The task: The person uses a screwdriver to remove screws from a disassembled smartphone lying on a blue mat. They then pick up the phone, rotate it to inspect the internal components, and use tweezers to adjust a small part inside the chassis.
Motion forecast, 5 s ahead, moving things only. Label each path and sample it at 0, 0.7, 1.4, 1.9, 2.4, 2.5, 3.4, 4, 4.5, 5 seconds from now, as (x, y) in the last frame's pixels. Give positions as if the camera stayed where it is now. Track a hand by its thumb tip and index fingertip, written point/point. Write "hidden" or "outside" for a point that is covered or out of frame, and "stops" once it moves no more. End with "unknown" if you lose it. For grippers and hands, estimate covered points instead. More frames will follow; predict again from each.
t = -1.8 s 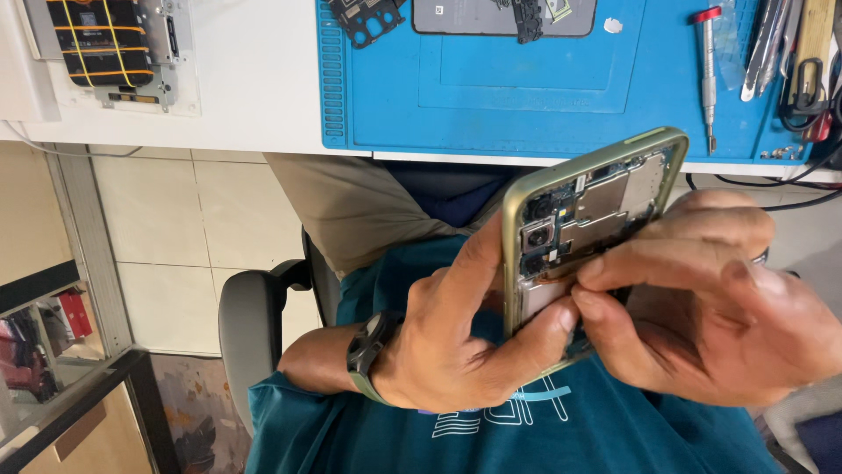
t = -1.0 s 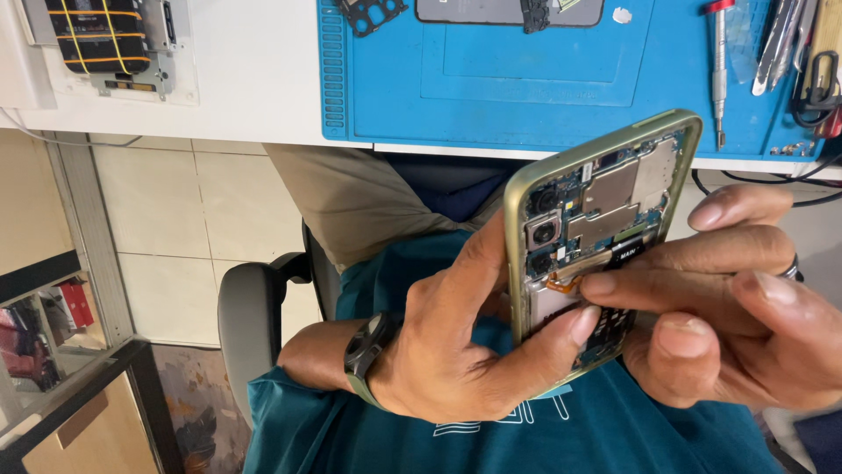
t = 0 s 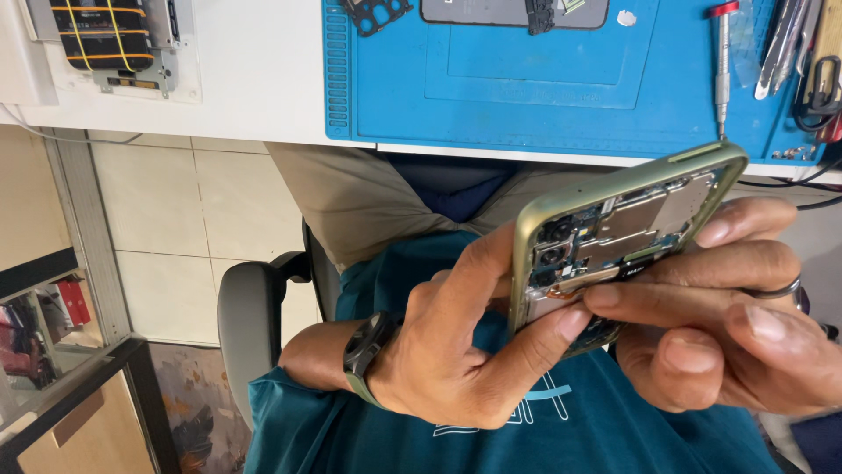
opened green smartphone: (616, 250) (552, 224) (568, 210) (568, 214) (568, 219) (567, 220) (524, 164) (593, 135) (577, 128) (560, 125)
left hand: (566, 319)/(542, 224) (529, 296)/(474, 182) (540, 294)/(480, 197) (536, 295)/(480, 199) (533, 298)/(474, 192) (534, 294)/(487, 187) (490, 173)/(452, 62) (545, 183)/(551, 134) (501, 36)/outside (501, 29)/outside
right hand: (703, 360)/(736, 324) (591, 235)/(658, 101) (604, 235)/(668, 117) (597, 238)/(665, 121) (600, 242)/(669, 124) (602, 243)/(671, 125) (575, 152)/(622, 63) (613, 175)/(648, 121) (599, 168)/(633, 105) (621, 172)/(649, 104)

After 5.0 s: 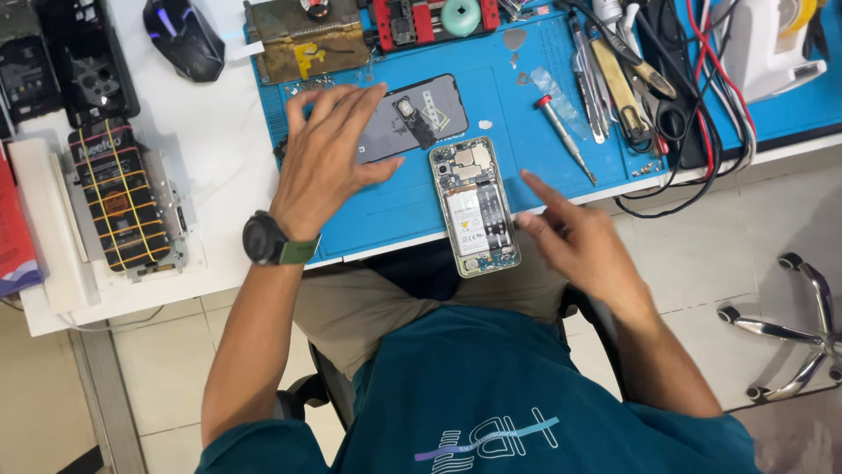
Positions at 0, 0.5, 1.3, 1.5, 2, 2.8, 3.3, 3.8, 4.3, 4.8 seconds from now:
left hand: (402, 161)/(381, 89) (448, 270)/(441, 214) (480, 267)/(500, 245) (475, 268)/(498, 244) (482, 277)/(494, 249) (390, 196)/(415, 175) (359, 156)/(366, 161) (400, 138)/(357, 87) (385, 138)/(346, 92) (343, 138)/(308, 100)
right hand: (523, 223)/(523, 173) (823, 40)/(810, 53) (807, 37)/(805, 57) (818, 42)/(813, 56) (807, 85)/(802, 98) (449, 183)/(451, 173) (433, 127)/(416, 103) (450, 131)/(408, 84) (444, 129)/(413, 90) (376, 140)/(338, 111)

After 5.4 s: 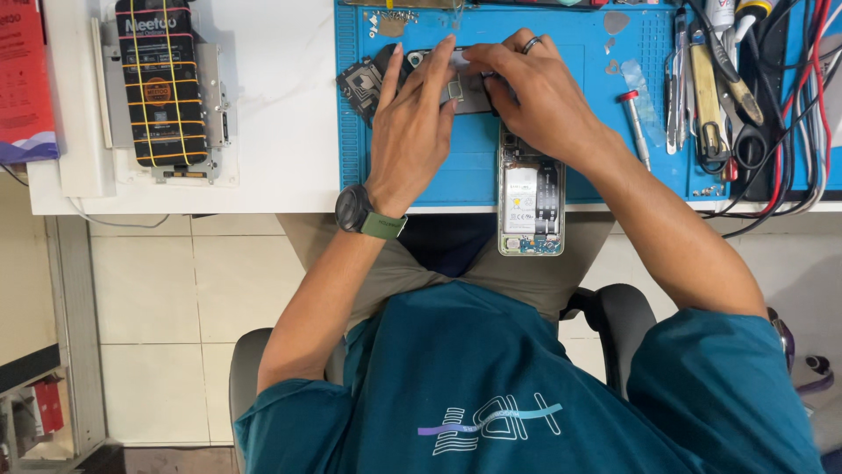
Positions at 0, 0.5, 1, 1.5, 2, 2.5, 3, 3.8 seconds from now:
left hand: (446, 100)/(449, 41) (461, 104)/(459, 45) (462, 110)/(469, 76) (465, 75)/(460, 84) (457, 76)/(447, 94) (453, 78)/(449, 86) (454, 66)/(446, 72) (484, 113)/(476, 71)
right hand: (493, 77)/(466, 56) (500, 79)/(477, 60) (527, 61)/(523, 30) (497, 66)/(505, 46) (492, 72)/(489, 61) (495, 70)/(488, 73) (521, 67)/(506, 47) (560, 103)/(522, 60)

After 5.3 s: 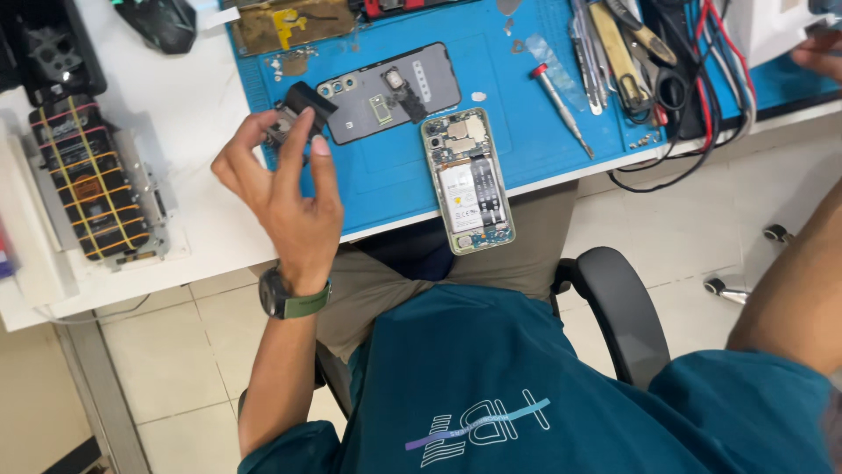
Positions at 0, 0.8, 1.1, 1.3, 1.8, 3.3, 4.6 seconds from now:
left hand: (314, 139)/(316, 114) (321, 173)/(319, 145) (372, 171)/(394, 139) (356, 165)/(387, 146) (359, 117)/(354, 124) (393, 126)/(395, 109) (395, 125)/(400, 114)
right hand: (797, 52)/(833, 6) (802, 49)/(802, 50) (499, 137)/(500, 140) (415, 147)/(423, 148) (401, 98)/(382, 76) (433, 117)/(388, 95) (458, 109)/(403, 75)

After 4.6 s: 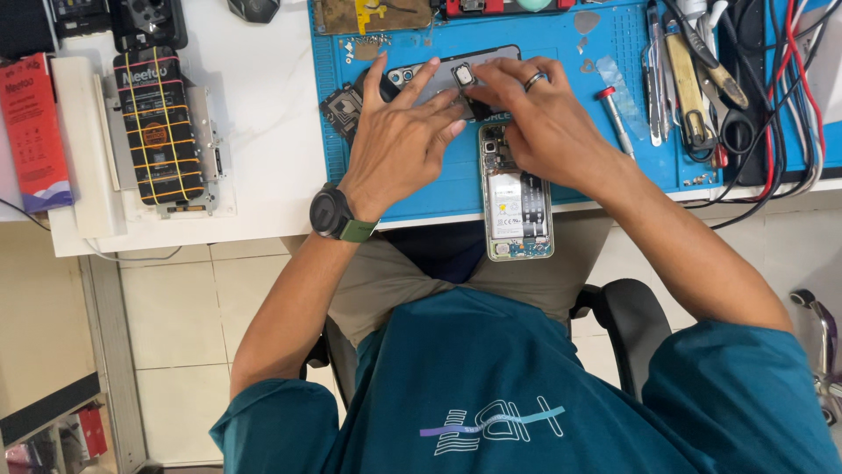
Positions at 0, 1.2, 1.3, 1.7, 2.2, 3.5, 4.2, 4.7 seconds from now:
opened green smartphone: (516, 190) (481, 207) (476, 204) (457, 205) (487, 177) stops
silver screwdriver with red cap: (617, 125) (617, 125) (617, 125) (607, 133) (631, 119) (416, 167) (409, 178) (405, 185)
left hand: (460, 120)/(464, 110) (477, 217)/(464, 154) (472, 215)/(460, 151) (410, 181)/(474, 156) (501, 220)/(430, 129) (465, 212)/(399, 141) stops
right hand: (523, 115)/(478, 72) (510, 254)/(537, 220) (507, 255)/(532, 221) (605, 145)/(620, 125) (650, 131)/(658, 100) (456, 173)/(475, 116) (430, 187)/(412, 162) (431, 188)/(423, 163)

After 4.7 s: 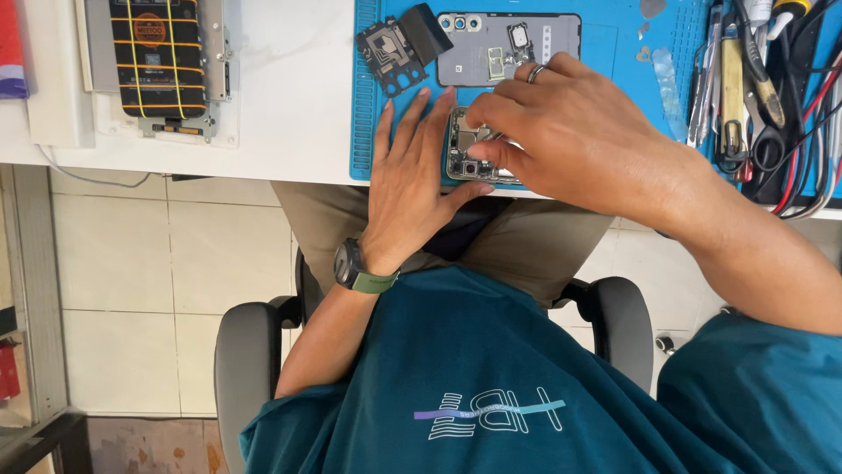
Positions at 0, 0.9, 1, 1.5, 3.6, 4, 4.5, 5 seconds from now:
silver screwdriver with red cap: (489, 137) (582, 125) (597, 118) (697, 127) (660, 144) stops
left hand: (499, 186)/(453, 98) (506, 136)/(502, 145) (503, 119)/(502, 127) (475, 31)/(477, 35) (428, 97)/(443, 87) (426, 99)/(441, 88) (428, 94)/(438, 84) (454, 88)/(462, 79)
right hand: (479, 151)/(472, 123) (590, 125)/(575, 116) (611, 112)/(598, 103) (716, 128)/(705, 126) unknown

